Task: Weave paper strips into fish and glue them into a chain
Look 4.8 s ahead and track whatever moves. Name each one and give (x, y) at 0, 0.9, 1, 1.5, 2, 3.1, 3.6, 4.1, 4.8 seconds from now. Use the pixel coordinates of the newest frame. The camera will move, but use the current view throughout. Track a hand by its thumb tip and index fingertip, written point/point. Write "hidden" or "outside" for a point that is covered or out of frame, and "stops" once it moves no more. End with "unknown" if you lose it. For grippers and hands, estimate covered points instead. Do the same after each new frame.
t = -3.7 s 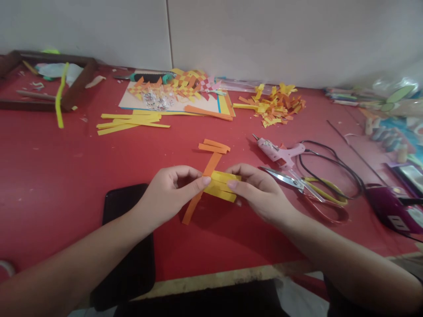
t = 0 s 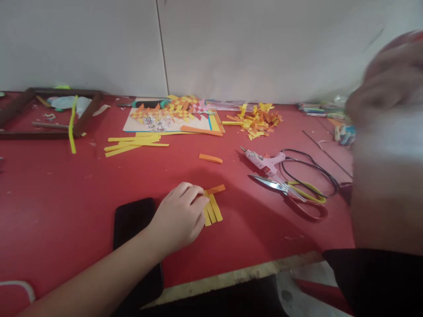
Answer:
yellow and orange paper weave: (210, 203) (211, 207) (211, 207) (211, 207) (211, 207) (211, 207) (205, 199) (204, 196) (207, 198)
orange paper strip: hidden hidden hidden (212, 189) (209, 185) (206, 192) (184, 185) (172, 189) (172, 189)
left hand: (202, 208)/(207, 203) (187, 149)/(188, 151) (199, 160)/(191, 148) (212, 185)/(202, 190) (193, 181)/(187, 190) (195, 196)/(191, 199) (179, 185)/(185, 179) (200, 213)/(203, 213) (205, 213)/(205, 212)
right hand: outside/(390, 112) (241, 141)/(242, 144) (226, 158)/(228, 160) (212, 183)/(219, 185) (224, 182)/(230, 185) (218, 188)/(221, 187) (213, 211)/(211, 207) (213, 211)/(210, 204) (212, 205)/(210, 202)

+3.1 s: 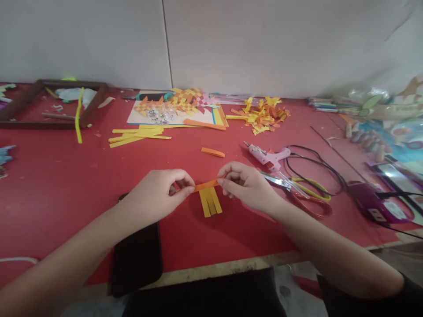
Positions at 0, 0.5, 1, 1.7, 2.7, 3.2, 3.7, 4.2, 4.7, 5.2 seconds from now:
yellow and orange paper weave: (209, 198) (204, 190) (203, 187) (206, 189) (205, 188) (206, 189) (206, 189) (205, 186) (205, 190) (207, 191)
orange paper strip: (206, 184) (185, 176) (172, 179) stops
left hand: (194, 187)/(191, 191) (180, 177)/(185, 172) (200, 204)/(203, 205) (204, 204)/(205, 204) (201, 203)/(202, 205) (200, 203)/(203, 205) (201, 203)/(202, 206) (200, 204)/(201, 206) (209, 208)/(204, 200) (203, 201)/(202, 202)
right hand: (218, 180)/(221, 180) (212, 203)/(210, 199) (213, 204)/(210, 196) (212, 197)/(210, 195) (225, 189)/(208, 188) (220, 191)/(204, 187) (211, 186)/(204, 187) (220, 188)/(213, 160) (215, 194)/(208, 194) (215, 197)/(209, 196)

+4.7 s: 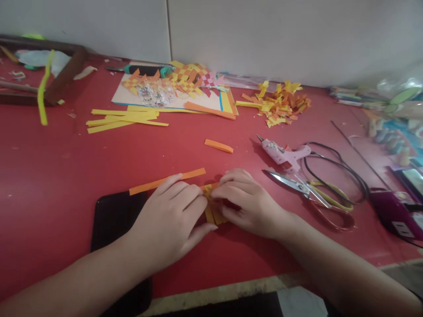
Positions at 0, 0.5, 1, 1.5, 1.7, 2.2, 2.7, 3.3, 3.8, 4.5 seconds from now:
left hand: (213, 219)/(206, 206) (206, 208)/(203, 209) (204, 197)/(204, 199) (180, 196)/(194, 192) (181, 198)/(196, 198) (193, 201)/(204, 201) (192, 205)/(202, 196) (199, 208)/(204, 197) (201, 214)/(211, 199) (202, 216)/(210, 207)
right hand: (220, 199)/(212, 200) (220, 203)/(213, 202) (220, 207)/(212, 206) (218, 204)/(208, 199) (218, 202)/(208, 201) (220, 204)/(208, 199) (221, 202)/(208, 200) (224, 206)/(217, 204) (223, 201)/(215, 202) (231, 190)/(221, 183)

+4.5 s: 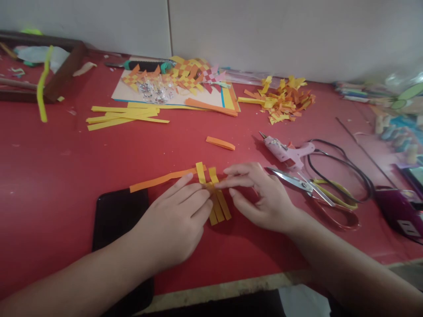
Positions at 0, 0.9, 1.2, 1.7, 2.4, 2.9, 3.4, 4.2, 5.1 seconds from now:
yellow and orange paper weave: (215, 197) (216, 198) (217, 196) (217, 195) (212, 194) (211, 186) (209, 191) (210, 191) (210, 183)
orange paper strip: (168, 178) (168, 178) (168, 178) (168, 178) (177, 166) (209, 197) (205, 188) (201, 187) (193, 185)
left hand: (204, 214)/(211, 204) (206, 221)/(213, 203) (206, 221)/(215, 201) (204, 221)/(219, 200) (167, 169)/(166, 170) (197, 201)/(196, 206) (190, 189)/(197, 190) (193, 189)/(195, 182) (218, 231)/(219, 213)
right hand: (233, 188)/(222, 180) (219, 181)/(217, 177) (222, 181)/(217, 176) (222, 186)/(218, 182) (220, 188)/(217, 183) (236, 187)/(219, 181) (223, 193)/(215, 193) stops

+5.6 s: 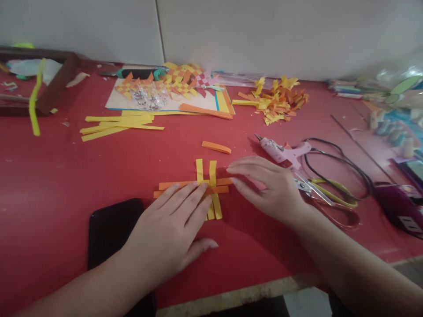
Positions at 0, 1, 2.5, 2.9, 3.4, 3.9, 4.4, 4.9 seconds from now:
orange paper strip: (211, 190) (208, 190) (206, 191) (205, 190) (206, 190) (205, 190) (202, 192) (199, 191)
left hand: (218, 236)/(211, 198) (214, 236)/(204, 196) (195, 217)/(202, 199) (201, 213)/(199, 195) (199, 211)/(201, 197) (197, 210)/(201, 195) (199, 215)/(204, 202) (208, 224)/(210, 206)
right hand: (235, 178)/(225, 176) (224, 185)/(219, 182) (221, 200)/(211, 202) (221, 199)/(210, 200) (235, 174)/(232, 171) (218, 184)/(221, 185) stops

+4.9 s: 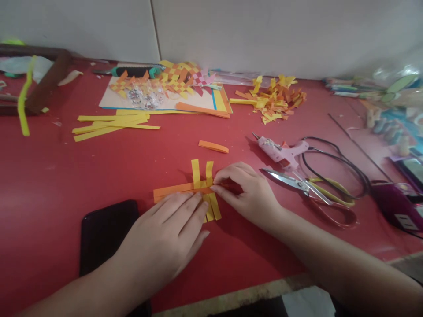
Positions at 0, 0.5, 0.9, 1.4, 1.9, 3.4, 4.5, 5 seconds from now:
yellow and orange paper weave: (206, 192) (206, 194) (206, 193) (207, 195) (208, 196) (210, 199) (205, 203) (205, 203)
orange paper strip: (196, 192) (203, 191) (206, 190) (209, 190) (208, 190) (208, 198) (210, 226) (210, 226)
left hand: (205, 225)/(207, 207) (204, 223)/(206, 200) (206, 224)/(202, 196) (209, 227)/(206, 195) (210, 225)/(206, 194) (204, 216)/(201, 206) (195, 212)/(202, 211) (196, 216)/(203, 210)
right hand: (216, 185)/(218, 186) (216, 184)/(218, 186) (216, 184)/(218, 185) (221, 185)/(218, 183) (213, 185)/(218, 183) (216, 191)/(214, 194) (214, 205)/(212, 203) (213, 204)/(210, 202)

